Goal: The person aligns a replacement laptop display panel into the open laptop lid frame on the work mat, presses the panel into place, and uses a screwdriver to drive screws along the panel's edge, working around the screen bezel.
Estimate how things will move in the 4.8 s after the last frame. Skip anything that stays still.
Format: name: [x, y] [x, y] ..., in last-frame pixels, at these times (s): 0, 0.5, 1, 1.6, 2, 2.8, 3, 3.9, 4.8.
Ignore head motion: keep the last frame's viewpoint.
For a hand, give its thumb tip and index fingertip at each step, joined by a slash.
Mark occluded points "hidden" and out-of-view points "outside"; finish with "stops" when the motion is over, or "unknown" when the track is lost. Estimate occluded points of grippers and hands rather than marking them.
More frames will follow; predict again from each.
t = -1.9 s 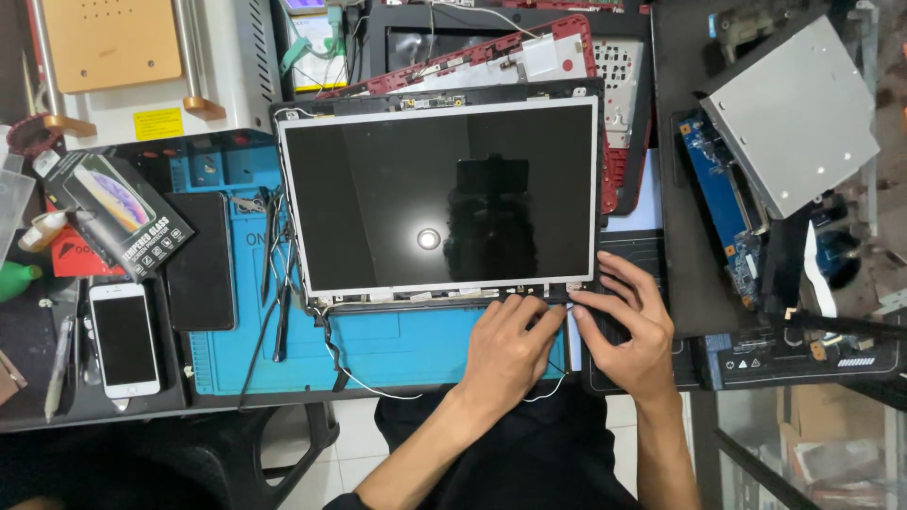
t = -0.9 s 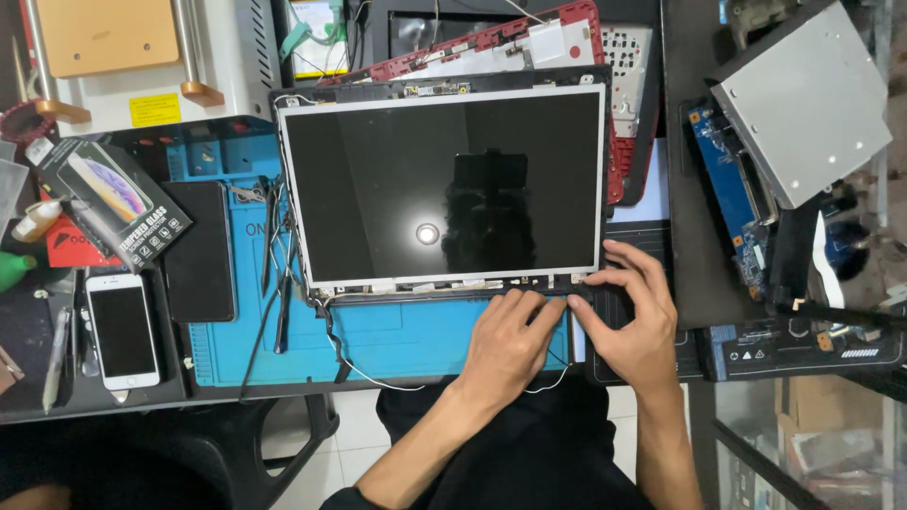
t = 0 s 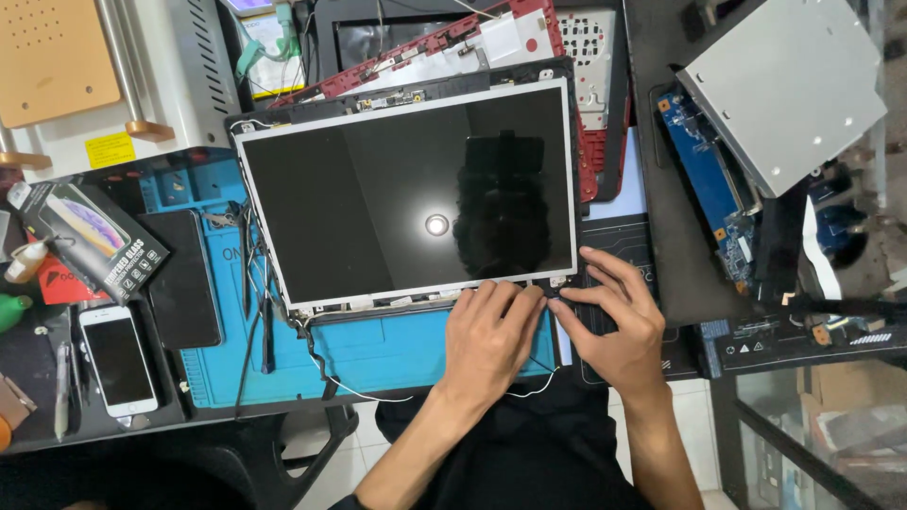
thin black antenna wire: [437, 310] [436, 308] [436, 309] [439, 309] [441, 308] [484, 302] [482, 304] [467, 309] [449, 326]
left hand: [542, 307]/[541, 295] [538, 296]/[534, 291] [538, 294]/[534, 287] [530, 311]/[539, 288] [530, 316]/[540, 290] [469, 318]/[469, 302] [464, 317]/[463, 299] [433, 330]/[432, 319] [399, 363]/[395, 353]
right hand: [554, 301]/[565, 286] [551, 308]/[563, 285] [553, 308]/[559, 288] [552, 303]/[557, 284] [551, 300]/[556, 282] [548, 301]/[554, 285] [548, 302]/[553, 288] [532, 295]/[554, 291] [558, 310]/[561, 284]

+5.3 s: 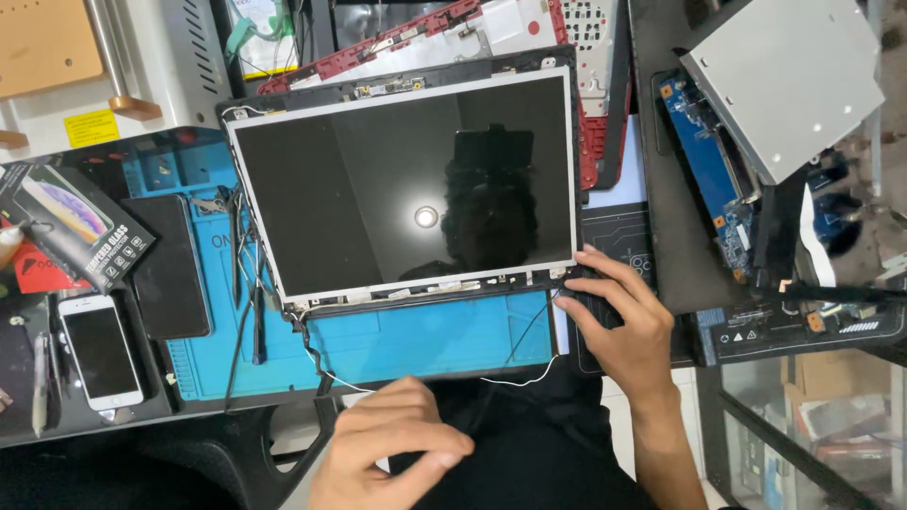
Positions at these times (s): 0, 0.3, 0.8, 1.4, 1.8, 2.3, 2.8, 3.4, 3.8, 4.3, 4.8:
thin black antenna wire: [519, 344] [518, 352] [494, 347] [497, 336] stops
left hand: [449, 439]/[450, 427] [466, 465]/[487, 433] [437, 412]/[452, 387] [396, 373]/[399, 357] [360, 327]/[360, 299] [397, 306]/[396, 267] [404, 304]/[403, 266] [435, 302]/[438, 260] stops
right hand: [563, 295]/[570, 281] [562, 297]/[568, 278] [560, 297]/[565, 281] [556, 294]/[565, 282] [556, 297]/[569, 278] [553, 300]/[578, 269] [551, 308]/[599, 255] [557, 305]/[606, 254] [558, 302]/[605, 255] [556, 300]/[591, 257] [556, 299]/[590, 257]

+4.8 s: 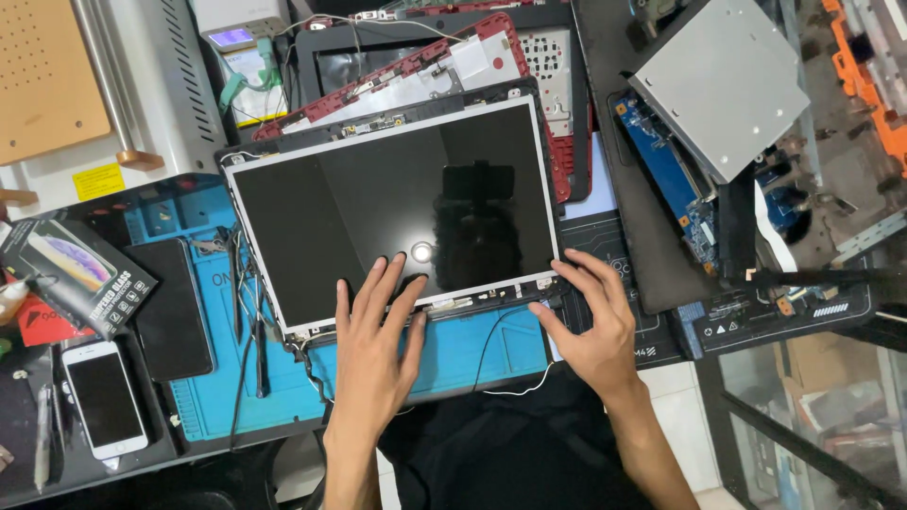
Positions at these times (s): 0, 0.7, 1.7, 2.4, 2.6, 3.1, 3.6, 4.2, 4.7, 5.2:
long thin metal hinge bracket: hidden hidden [870, 92] [843, 72] [843, 70] [833, 63] [836, 52] [837, 36] stops
left hand: [421, 319]/[421, 281] [422, 311]/[421, 273] [517, 289]/[526, 247] [511, 274]/[519, 238] stops
right hand: [534, 307]/[558, 263] [538, 304]/[555, 273] [803, 221]/[853, 201] [843, 160]/[845, 166] [842, 162]/[847, 168] [839, 145]/[854, 139] [840, 134]/[848, 136] [833, 120]/[828, 121] [823, 122]/[824, 125] [807, 132]/[805, 132]

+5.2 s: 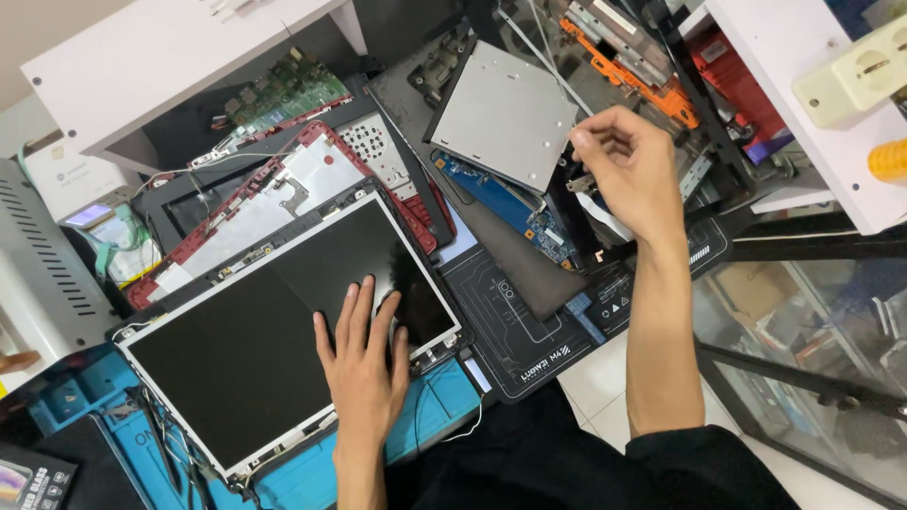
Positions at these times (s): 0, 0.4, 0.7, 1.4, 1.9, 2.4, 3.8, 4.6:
long thin metal hinge bracket: [556, 68] [612, 77] [629, 81] [649, 95] [637, 103] [415, 257] [410, 279] [439, 281]
left hand: [401, 332]/[393, 297] [401, 334]/[391, 297] [399, 338]/[390, 302] [398, 337]/[390, 302] [395, 336]/[387, 300] [386, 337]/[376, 304] stops
right hand: [576, 140]/[577, 139] [604, 143]/[601, 143] [613, 139]/[610, 139] [635, 128]/[630, 132] [629, 143]/[624, 150] [437, 278]/[433, 275] [450, 319]/[444, 305] [462, 331]/[460, 309]

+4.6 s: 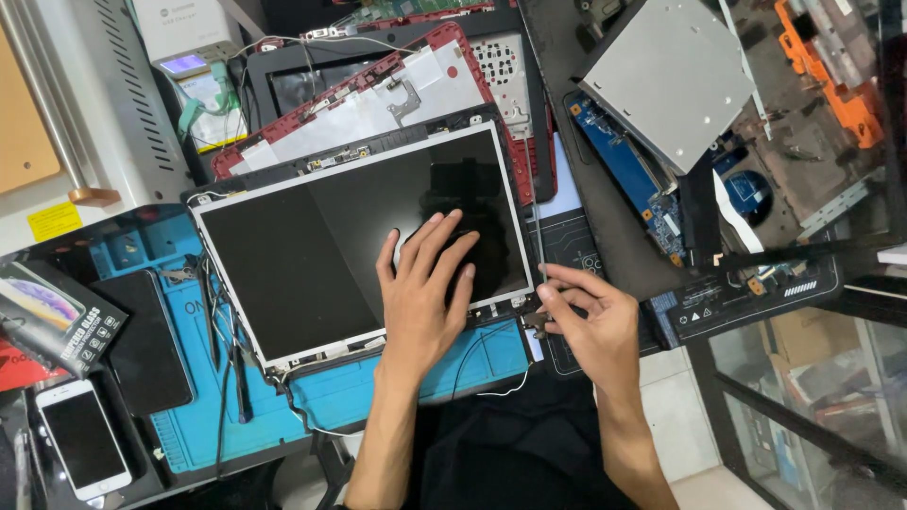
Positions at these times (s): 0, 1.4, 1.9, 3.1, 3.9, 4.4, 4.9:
long thin metal hinge bracket: [537, 234] [515, 233] [521, 230] [479, 226] [437, 231] [249, 281] [226, 298]
left hand: [468, 271]/[472, 237] [468, 272]/[473, 238] [470, 271]/[473, 238] [490, 240]/[479, 242] [443, 235]/[440, 247] [258, 292]/[261, 297] [232, 302]/[233, 322]
right hand: [542, 292]/[542, 268] [528, 310]/[530, 283] [533, 294]/[533, 270] [501, 296]/[503, 277] [475, 307]/[477, 279] [336, 331]/[324, 310] [380, 239]/[370, 202]

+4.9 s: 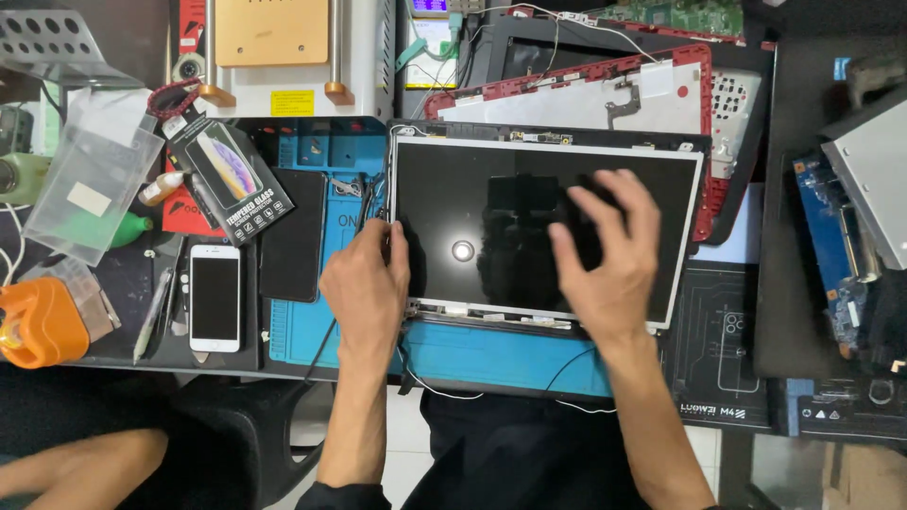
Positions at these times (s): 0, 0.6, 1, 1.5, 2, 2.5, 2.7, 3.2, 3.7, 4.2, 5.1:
left hand: [397, 226]/[387, 244] [388, 228]/[381, 236] [388, 227]/[380, 236] [389, 257]/[379, 248] [387, 324]/[376, 310] [386, 327]/[386, 313] [387, 326]/[389, 312] [383, 326]/[387, 316] [379, 324]/[380, 309] [383, 324]/[384, 310] [376, 343]/[390, 309]
right hand: [559, 229]/[577, 192] [410, 199]/[414, 138] [409, 197]/[408, 138] [408, 198]/[408, 137] [406, 197]/[406, 137] [407, 195]/[406, 137] [406, 197]/[407, 138] [401, 208]/[406, 139] [399, 282]/[382, 218] [395, 300]/[372, 222] [394, 303]/[373, 224]

